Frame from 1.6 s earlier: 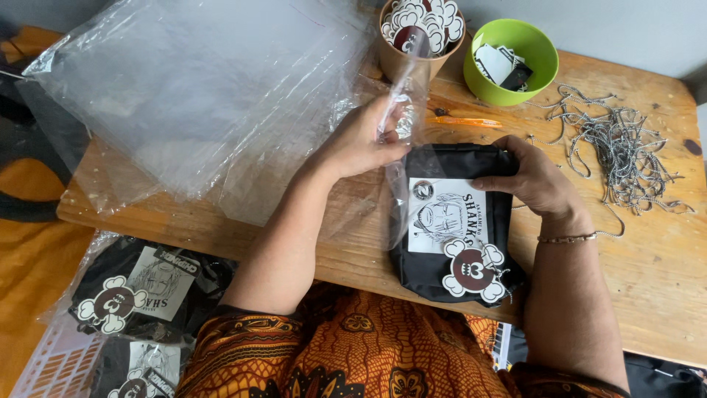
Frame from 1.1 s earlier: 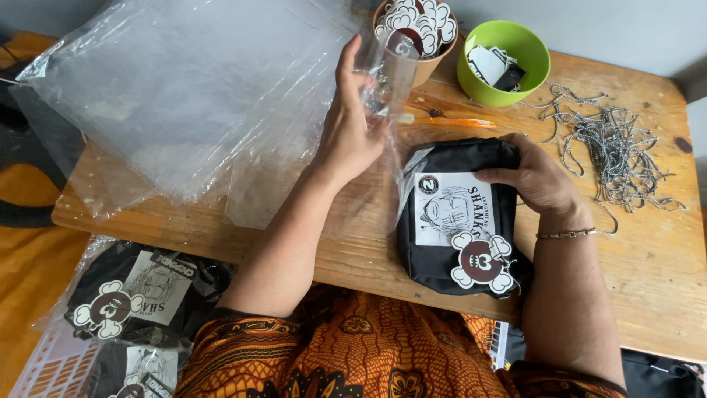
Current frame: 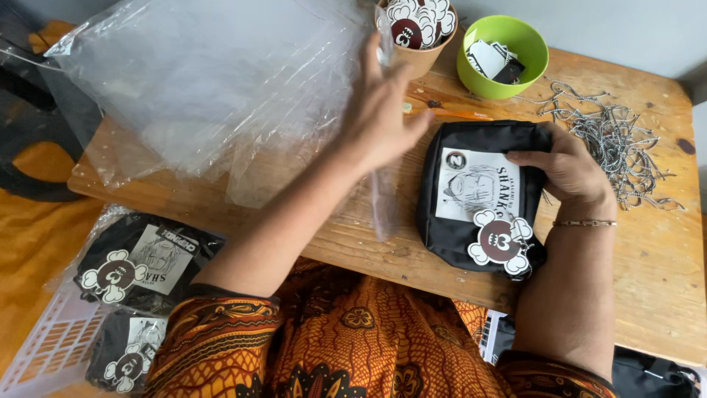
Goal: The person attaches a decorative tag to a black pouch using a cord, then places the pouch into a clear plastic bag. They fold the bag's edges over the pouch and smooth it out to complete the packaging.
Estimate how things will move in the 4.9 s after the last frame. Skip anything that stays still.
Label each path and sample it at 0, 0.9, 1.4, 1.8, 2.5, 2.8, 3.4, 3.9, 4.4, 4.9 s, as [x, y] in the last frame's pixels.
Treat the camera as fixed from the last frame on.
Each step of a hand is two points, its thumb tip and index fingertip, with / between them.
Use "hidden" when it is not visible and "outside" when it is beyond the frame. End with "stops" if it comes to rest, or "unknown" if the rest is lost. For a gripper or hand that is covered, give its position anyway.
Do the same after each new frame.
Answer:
black pouch with white label and skull tag: [484, 196] [513, 191] [509, 192] [507, 193] [491, 201] [483, 202] [477, 188] [463, 176] [437, 179] [416, 182]
clear plastic bag: [320, 155] [319, 147] [319, 171] [319, 175] [320, 181] [313, 179] [328, 175] [330, 174] [332, 171] [333, 166]
small square sticker with round N logo: [455, 160] [486, 154] [482, 153] [479, 155] [462, 165] [453, 171] hidden hidden hidden [391, 149]
left hand: [432, 114]/[405, 88] [380, 182]/[416, 151] [418, 165]/[432, 144] [407, 183]/[417, 194] [414, 168]/[424, 130] [427, 150]/[429, 139] [486, 155]/[465, 125] [465, 158]/[448, 120] [484, 154]/[449, 110] [498, 157]/[463, 112]
right hand: [512, 157]/[519, 135] [544, 156]/[542, 137] [538, 155]/[537, 132] [537, 156]/[538, 133] [518, 160]/[522, 139] [509, 164]/[515, 143] [507, 151]/[514, 133] [492, 145]/[491, 132] [490, 136]/[486, 125] [467, 148]/[467, 133]

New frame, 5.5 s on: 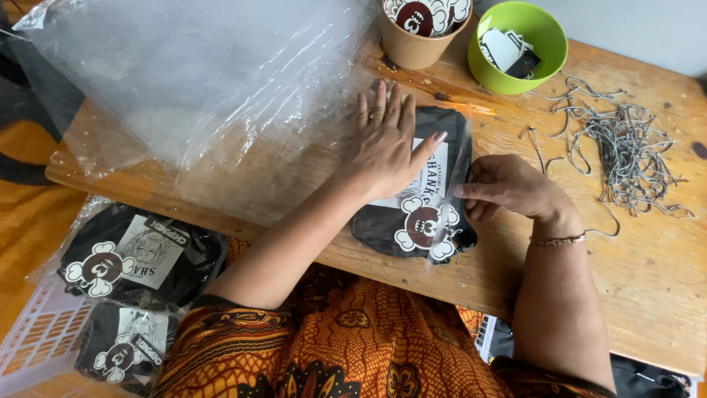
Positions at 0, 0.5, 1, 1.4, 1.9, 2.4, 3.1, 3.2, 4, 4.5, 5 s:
black pouch with white label and skull tag: [413, 179] [411, 161] [389, 142] [380, 138] [391, 140] [385, 127] [386, 129] [386, 128] [391, 131] [394, 133] [435, 150]
clear plastic bag: [326, 161] [329, 155] [342, 140] [338, 134] [345, 135] [349, 126] [350, 129] [350, 129] [360, 128] [367, 129] [401, 156]
small square sticker with round N logo: hidden hidden [378, 110] [369, 106] [383, 109] [375, 95] [377, 99] [376, 99] [384, 96] [394, 101] [418, 120]
left hand: [443, 132]/[410, 101] [455, 150]/[419, 116] [483, 180]/[442, 130] [458, 187]/[443, 132] [431, 204]/[448, 139] [411, 156]/[432, 82] [405, 147]/[435, 83] [405, 147]/[434, 85] [443, 190]/[454, 136] [428, 178]/[450, 138] [495, 175]/[483, 132]
right hand: [453, 196]/[462, 189] [455, 170]/[464, 168] [440, 166]/[443, 165] [443, 160]/[440, 165] [462, 142]/[456, 153] [449, 156]/[455, 145] [438, 160]/[429, 144] [436, 158]/[432, 158] [440, 159]/[443, 161] [453, 183]/[457, 177] [499, 154]/[500, 162]

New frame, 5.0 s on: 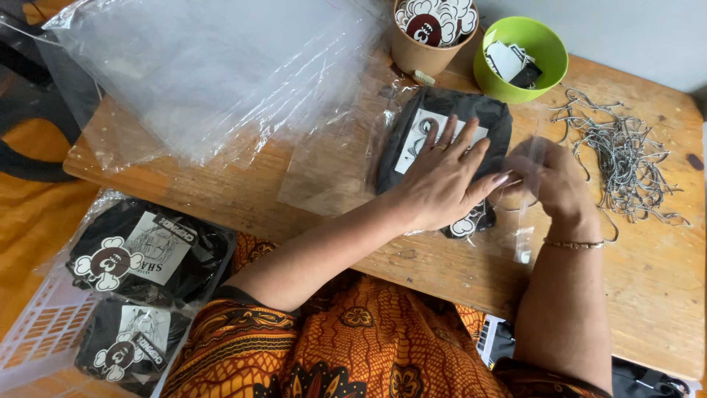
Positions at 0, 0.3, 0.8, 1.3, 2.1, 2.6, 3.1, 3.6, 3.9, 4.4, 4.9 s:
black pouch with white label and skull tag: [442, 155] [424, 152] [431, 152] [478, 157] [457, 162] [457, 165] [442, 152] [443, 161] [431, 183] [432, 184] [425, 163]
clear plastic bag: [409, 160] [394, 159] [403, 160] [445, 163] [429, 163] [471, 157] [434, 161] [439, 160] [427, 185] [430, 176] [433, 162]
small square sticker with round N logo: [426, 126] [412, 124] [412, 122] [416, 125] [421, 129] [416, 148] [410, 193] [407, 228] [404, 242] hidden hidden
left hand: [501, 179]/[488, 138] [495, 203]/[489, 153] [489, 190]/[498, 137] [512, 191]/[506, 119] [489, 177]/[481, 138] [494, 105]/[494, 11] [445, 44]/[433, 62] [414, 99]/[415, 74] [398, 106]/[397, 108] [426, 118]/[400, 68] [403, 226]/[414, 163]
right hand: [503, 161]/[504, 168] [496, 161]/[501, 143] [497, 159]/[502, 146] [558, 154]/[556, 142] [522, 160]/[521, 159] [569, 143]/[555, 132] [701, 44]/[569, 59] [535, 97]/[531, 98] [501, 111]/[496, 116] [468, 137]/[471, 124] [497, 132]/[527, 100]

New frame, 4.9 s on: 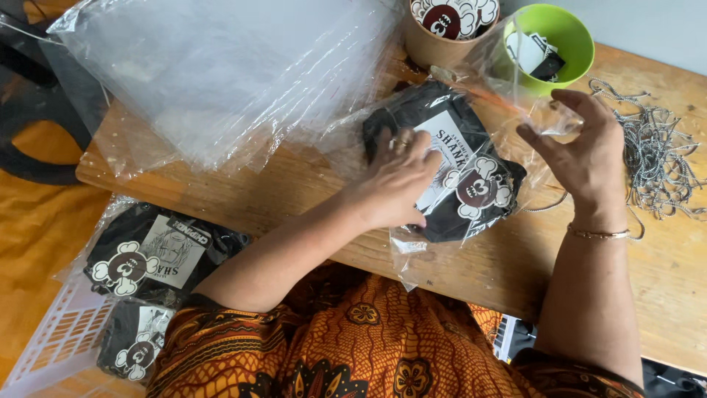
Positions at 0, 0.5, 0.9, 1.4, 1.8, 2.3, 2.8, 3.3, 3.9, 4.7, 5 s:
black pouch with white label and skull tag: [444, 161] [448, 169] [443, 169] [441, 170] [450, 169] [461, 155] [458, 144] [452, 140] [463, 137] [510, 114] [546, 127]
clear plastic bag: [453, 160] [456, 174] [461, 177] [464, 176] [481, 174] [480, 159] [478, 148] [477, 147] [495, 146] [525, 130] [551, 150]
left hand: [422, 227]/[433, 162] [390, 233]/[420, 135] [396, 157]/[382, 142] [392, 167]/[363, 141] [390, 157]/[379, 153] [422, 152]/[423, 94] [415, 167]/[420, 126] [414, 127]/[418, 125] [425, 127]/[438, 132] [417, 121]/[425, 121] [417, 128]/[426, 118]
right hand: [521, 129]/[554, 94] [575, 194]/[563, 190] [542, 161]/[537, 98] [549, 112]/[473, 140] [510, 136]/[489, 138] [484, 142]/[484, 130] [485, 129]/[475, 112] [482, 143]/[482, 112] [506, 122]/[517, 142] [543, 122]/[564, 106] [586, 127]/[616, 86]

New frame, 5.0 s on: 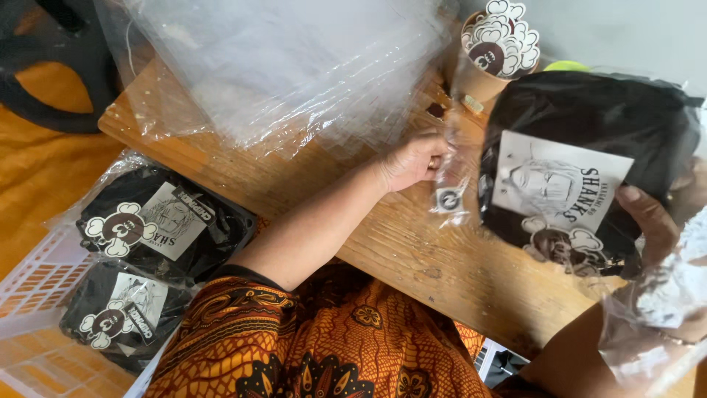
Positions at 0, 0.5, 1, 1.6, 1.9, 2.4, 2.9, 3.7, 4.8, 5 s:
black pouch with white label and skull tag: [580, 171] [531, 166] [512, 180] [498, 193] [493, 191] [493, 192] [488, 193] [483, 194] [464, 207] [463, 209]
clear plastic bag: [580, 193] [542, 178] [528, 185] [530, 203] [527, 203] [516, 203] [515, 205] [517, 205] [487, 214] [487, 215]
small square sticker with round N logo: [449, 200] [411, 208] [398, 207] [415, 183] [424, 182] [430, 188] [435, 188] hidden [476, 162] [475, 161]
left hand: [453, 149]/[461, 142] [450, 182]/[459, 173] [420, 204]/[443, 176] [428, 185]/[452, 150] [438, 184]/[450, 139] [431, 187]/[450, 145] [439, 195]/[448, 146] [402, 196]/[427, 168] [459, 215]/[452, 177] [455, 218]/[449, 186]
right hand: [620, 178]/[654, 148] [569, 167]/[572, 157] [542, 170]/[592, 166] [561, 192]/[494, 174] [500, 190]/[467, 189] [461, 193]/[451, 188] [470, 197]/[463, 183] [496, 181]/[496, 167] [496, 164]/[492, 160] [493, 159]/[488, 157]

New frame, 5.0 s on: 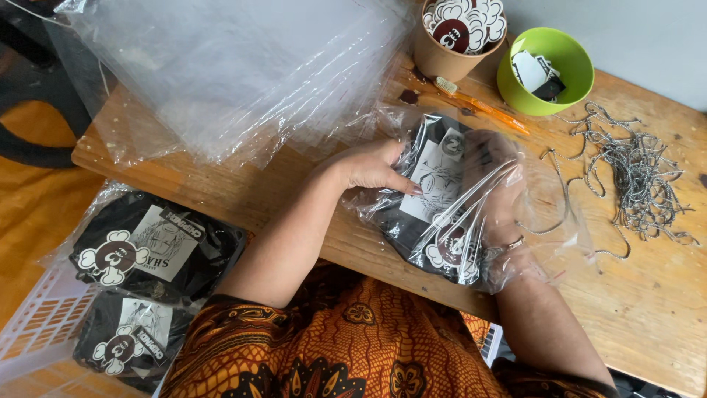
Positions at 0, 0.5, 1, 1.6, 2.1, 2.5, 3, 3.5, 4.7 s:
black pouch with white label and skull tag: [445, 196] [441, 196] [441, 194] [434, 193] [432, 192] [433, 192] [433, 190] [435, 190] [426, 181]
small square sticker with round N logo: [453, 145] [448, 139] [450, 145] [446, 140] [440, 137] [441, 135] [442, 131] [437, 132] [415, 133]
left hand: [435, 207]/[428, 174] [429, 185]/[402, 151] [432, 176]/[403, 144] [427, 132]/[402, 118] [421, 115]/[403, 109] [421, 110]/[404, 103] [425, 118]/[403, 107] [431, 135]/[409, 110] [414, 134]/[389, 102]
right hand: [470, 141]/[465, 139] [458, 155]/[463, 135] [448, 144]/[471, 149] [444, 142]/[459, 143] [449, 155]/[451, 141] [447, 154]/[453, 136] [438, 144]/[452, 135] [446, 158]/[455, 145] [452, 194]/[476, 152]

